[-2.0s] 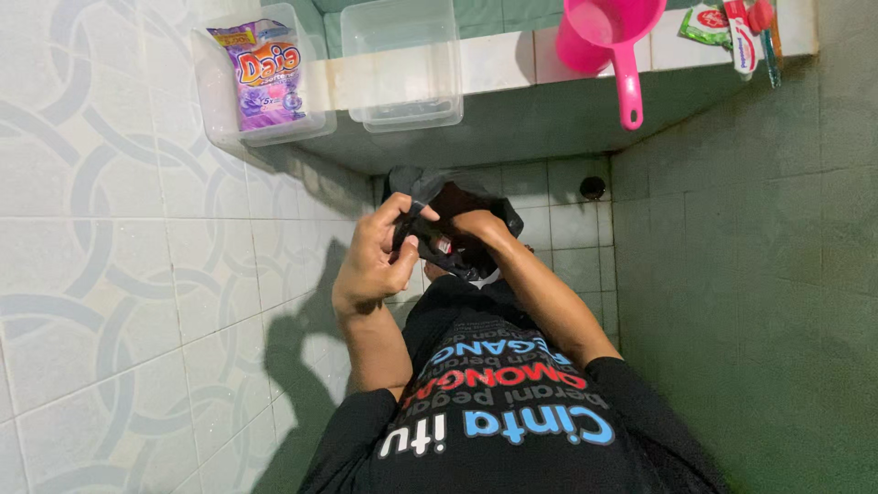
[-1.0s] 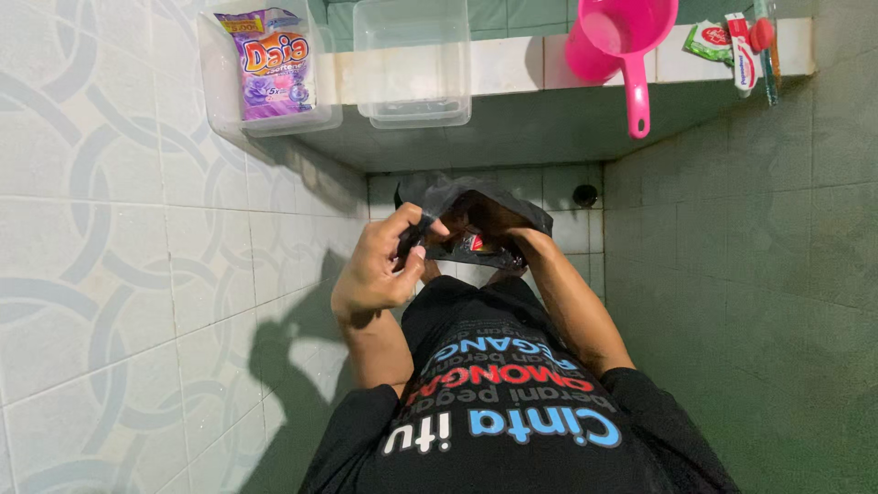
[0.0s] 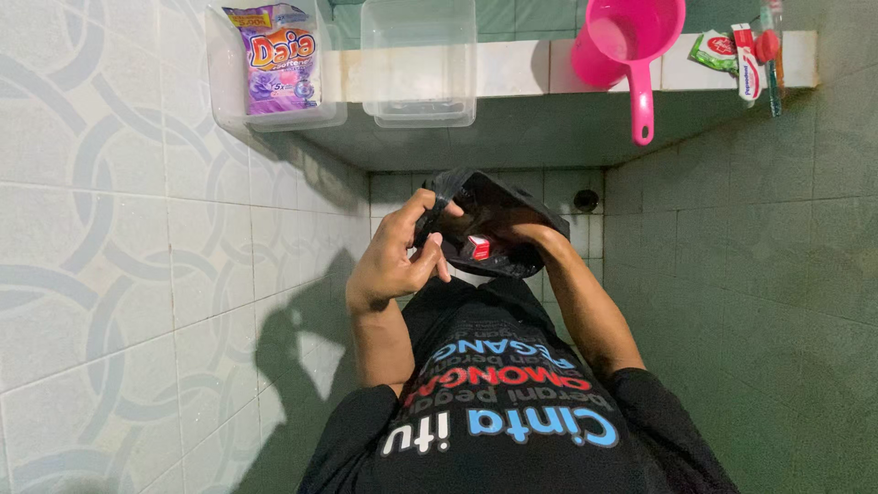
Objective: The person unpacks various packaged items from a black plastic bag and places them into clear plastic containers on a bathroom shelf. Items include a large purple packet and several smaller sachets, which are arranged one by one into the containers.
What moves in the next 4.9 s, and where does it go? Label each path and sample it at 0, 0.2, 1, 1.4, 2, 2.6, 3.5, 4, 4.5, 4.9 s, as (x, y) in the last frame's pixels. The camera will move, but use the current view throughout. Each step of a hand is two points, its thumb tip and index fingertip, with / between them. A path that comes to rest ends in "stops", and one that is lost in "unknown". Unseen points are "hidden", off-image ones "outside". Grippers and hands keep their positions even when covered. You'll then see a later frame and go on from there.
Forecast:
black plastic bag: (491, 220) (488, 219) (533, 175) (533, 185) (501, 187) (513, 199) (584, 187) (604, 155) (586, 181) (596, 191)
green Harmony soap packet: hidden hidden hidden hidden hidden hidden hidden (620, 170) (616, 143) (587, 134)
pink Harmony soap packet: hidden hidden (545, 188) (557, 196) (559, 201) hidden hidden hidden hidden hidden
left hand: (438, 237)/(453, 214) (459, 237)/(473, 206) (505, 195)/(520, 155) (495, 197)/(512, 155) (474, 218)/(499, 178) (494, 221)/(526, 180) (587, 211)/(608, 162) (593, 180)/(596, 126) (596, 162)/(585, 143) (576, 149)/(575, 134)
right hand: (489, 227)/(490, 222) (486, 223)/(479, 221) (571, 201)/(568, 162) (584, 213)/(583, 203) (582, 198)/(602, 202) (505, 186)/(498, 170) (579, 187)/(574, 189) (635, 172)/(648, 181) (654, 141)/(663, 152) (631, 125)/(628, 101)

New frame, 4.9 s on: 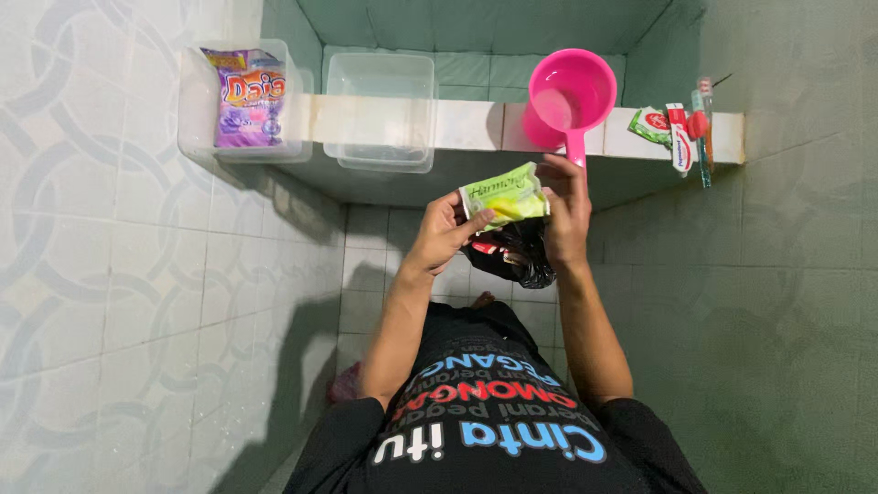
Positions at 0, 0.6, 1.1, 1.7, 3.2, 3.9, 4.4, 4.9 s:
black plastic bag: (510, 252) (444, 218) (474, 227) (432, 250) (381, 205) (379, 201) (304, 224) (322, 235)
green Harmony soap packet: (503, 198) (566, 168) (635, 183) (609, 233) (476, 129) (458, 120) stops
left hand: (490, 213)/(493, 197) (456, 196)/(454, 200) (455, 202)/(460, 204) (427, 230)/(431, 230) (363, 183)/(367, 201) (349, 185)/(357, 200) (258, 229)/(273, 229) (253, 260)/(266, 229)
right hand: (544, 192)/(541, 171) (575, 178)/(571, 166) (641, 199)/(637, 183) (617, 254)/(615, 236) (479, 134)/(489, 134) (462, 126)/(483, 113) (335, 237)/(332, 212) (366, 273)/(380, 226)

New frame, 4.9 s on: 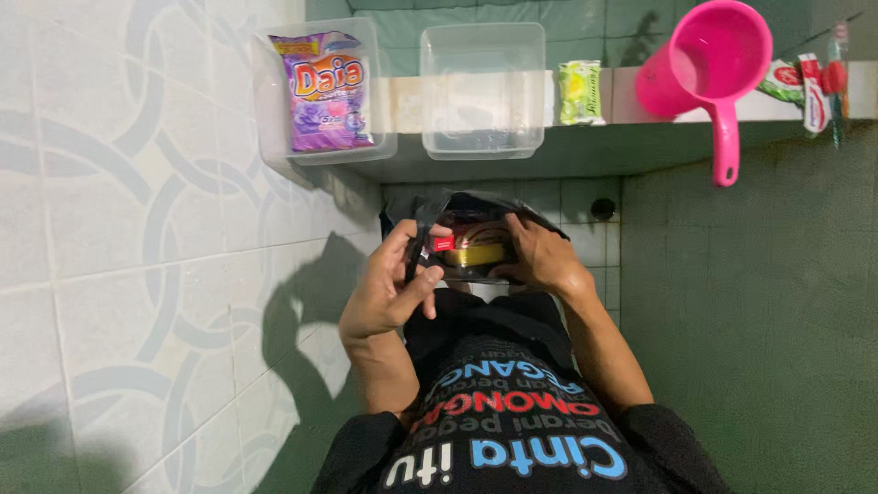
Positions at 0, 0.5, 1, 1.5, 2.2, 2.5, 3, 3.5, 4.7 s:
black plastic bag: (473, 233) (546, 231) (583, 226) (571, 223) (578, 238) (576, 240) (583, 240) (573, 238) (535, 224)
left hand: (442, 272)/(446, 235) (562, 283)/(580, 237) (606, 283)/(635, 244) (588, 288)/(615, 252) (578, 313)/(614, 280) (587, 322)/(621, 274) (578, 302)/(613, 254) (578, 296)/(612, 246) (575, 238)/(568, 205)
right hand: (498, 268)/(509, 216) (558, 234)/(565, 235) (582, 227)/(588, 229) (576, 239)/(581, 239) (585, 243)/(587, 247) (581, 250)/(580, 251) (571, 272)/(574, 251) (570, 254)/(568, 238) (593, 227)/(590, 199)

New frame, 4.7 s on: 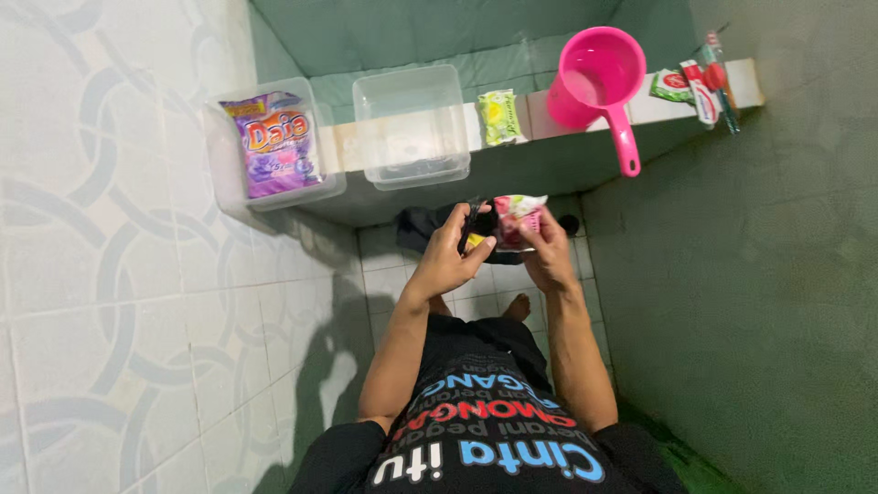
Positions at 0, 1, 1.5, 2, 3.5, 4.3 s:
black plastic bag: (460, 229) (582, 302) (576, 305) (608, 320) (621, 318) (609, 314)
pink Harmony soap packet: (519, 221) (599, 234) (609, 230) (625, 237) (652, 247) (645, 243)
left hand: (496, 236)/(487, 208) (596, 238)/(571, 241) (472, 229)/(465, 231) (463, 289)/(461, 287) (436, 305)/(442, 294) (432, 315)/(435, 315)
right hand: (519, 227)/(515, 202) (608, 252)/(593, 237) (628, 239)/(608, 232) (644, 250)/(626, 243) (666, 261)/(656, 256) (656, 256)/(648, 250)

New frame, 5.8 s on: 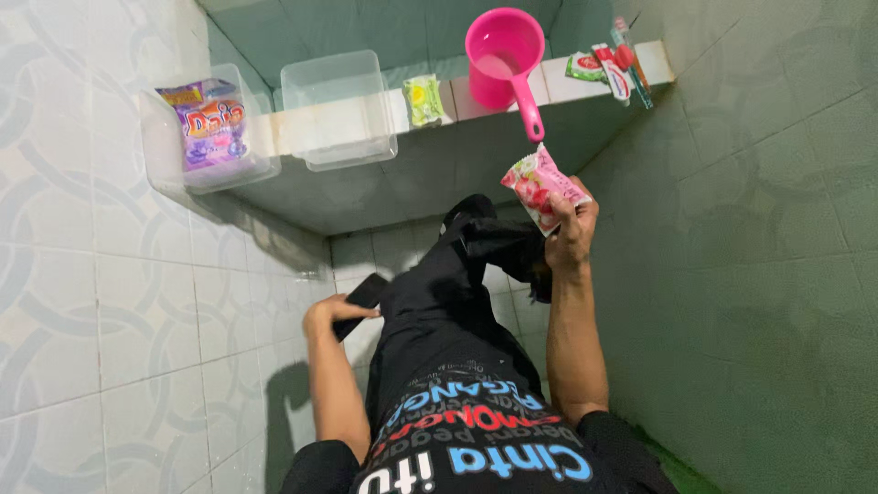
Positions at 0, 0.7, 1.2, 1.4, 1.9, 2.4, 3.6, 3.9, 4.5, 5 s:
pink Harmony soap packet: (545, 188) (541, 189) (530, 178) (524, 177) (526, 172) (524, 179) (527, 181) (531, 181) (543, 179) (554, 175)
black smartphone: (359, 305) (408, 217) (422, 208) (424, 204) (421, 200) (419, 201) (391, 214) (341, 285) (357, 290) (370, 290)
left hand: (374, 317)/(348, 303) (413, 244)/(389, 206) (429, 240)/(412, 174) (429, 234)/(415, 155) (428, 228)/(408, 150) (427, 230)/(406, 152) (399, 239)/(382, 172) (386, 297)/(376, 282) (383, 301)/(396, 284) (387, 301)/(400, 285)
right hand: (556, 195)/(554, 193) (550, 198)/(549, 200) (537, 187)/(533, 184) (530, 187)/(527, 185) (531, 186)/(526, 181) (529, 190)/(527, 187) (533, 192)/(531, 189) (537, 193)/(535, 192) (551, 190)/(549, 192) (563, 189)/(557, 185)

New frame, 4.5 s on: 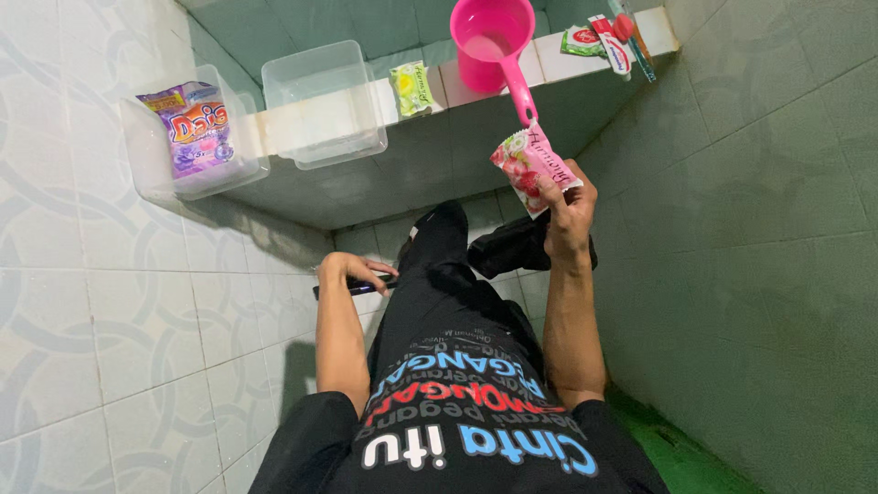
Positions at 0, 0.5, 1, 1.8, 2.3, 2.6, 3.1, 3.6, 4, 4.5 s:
black plastic bag: (512, 247) (514, 238) (516, 247) (515, 245) (518, 238) (519, 241) (517, 242) (513, 243) (508, 248) (502, 263)
pink Harmony soap packet: (535, 167) (547, 162) (551, 165) (552, 158) (564, 156) (562, 158) (557, 161) (545, 161) (539, 166) (531, 174)
black smartphone: (357, 285) (370, 285) (377, 280) (371, 296) (389, 279) (396, 274) (397, 274) (378, 283) hidden hidden
left hand: (382, 296)/(396, 277) (387, 296)/(400, 278) (407, 274)/(414, 257) (402, 289)/(410, 277) (416, 268)/(421, 235) (426, 255)/(431, 225) (427, 256)/(431, 242) (393, 263)/(393, 259) (412, 239)/(396, 243) (394, 253)/(394, 254)
right hand: (543, 179)/(542, 180) (556, 176)/(551, 172) (562, 176)/(557, 173) (565, 170)/(559, 163) (576, 166)/(571, 161) (574, 168)/(568, 164) (569, 169)/(564, 165) (557, 169)/(555, 168) (550, 172)/(549, 170) (543, 182)/(540, 178)

